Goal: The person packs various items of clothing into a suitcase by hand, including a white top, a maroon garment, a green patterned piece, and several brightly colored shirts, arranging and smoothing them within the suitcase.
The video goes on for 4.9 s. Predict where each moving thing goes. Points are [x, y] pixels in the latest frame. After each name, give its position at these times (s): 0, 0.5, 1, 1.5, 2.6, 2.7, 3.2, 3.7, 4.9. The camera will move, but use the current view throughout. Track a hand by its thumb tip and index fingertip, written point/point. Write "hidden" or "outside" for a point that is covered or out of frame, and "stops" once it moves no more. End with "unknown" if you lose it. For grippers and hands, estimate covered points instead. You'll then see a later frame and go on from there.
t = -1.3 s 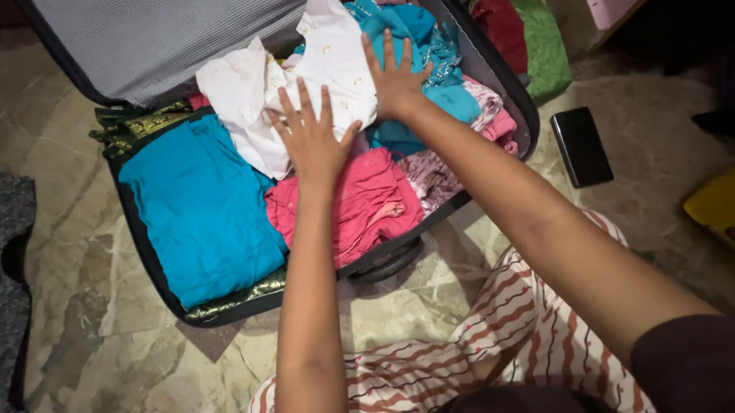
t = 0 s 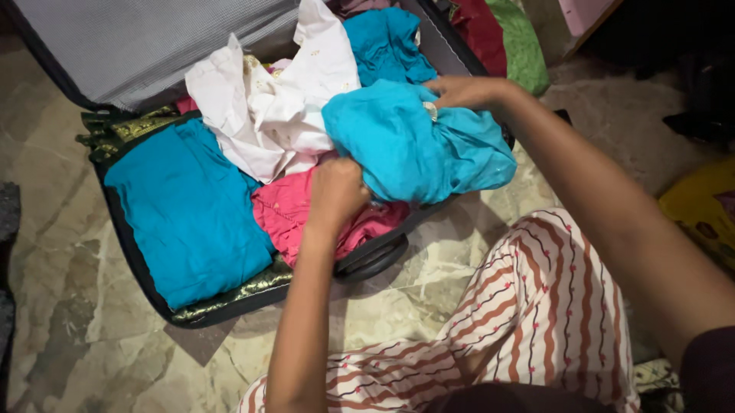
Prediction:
light turquoise garment with embroidered trim: [416, 140] [408, 152] [422, 158] [415, 166] [397, 132] stops
maroon garment: [480, 34] [480, 34] [480, 34] [480, 34] [486, 7] outside [368, 49] [372, 43] [373, 82]
green patterned garment: [520, 46] [520, 46] [520, 46] [520, 46] [520, 46] [520, 46] [520, 46] [520, 46] [475, 55]
left hand: [362, 181]/[357, 177] [393, 176]/[377, 110] [405, 147]/[379, 99] [407, 135]/[383, 117] [380, 93]/[370, 94] [378, 94]/[368, 97] [361, 107]/[341, 85] [366, 70]/[353, 46] [371, 142]/[348, 123]
right hand: [425, 107]/[412, 96] [464, 148]/[426, 109] [437, 137]/[410, 91] [423, 133]/[410, 101] outside outside [375, 29]/[400, 3] [365, 75]/[361, 32] [479, 60]/[489, 49]

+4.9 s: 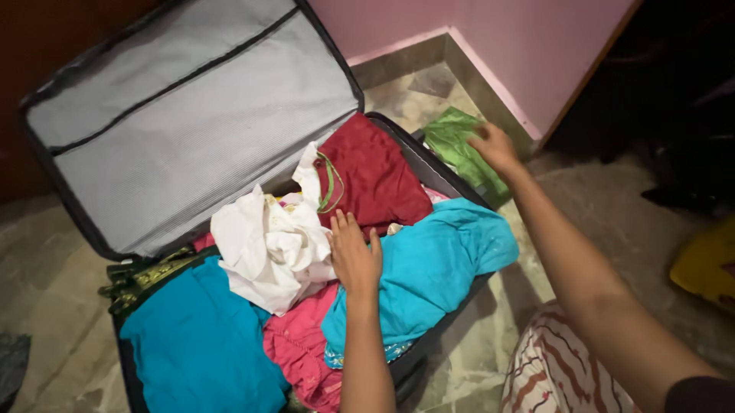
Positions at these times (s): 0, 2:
green patterned garment: [465, 149] [413, 133]
left hand: [373, 231]/[348, 214] [277, 218]/[307, 192]
right hand: [465, 142]/[473, 131] [414, 52]/[409, 27]

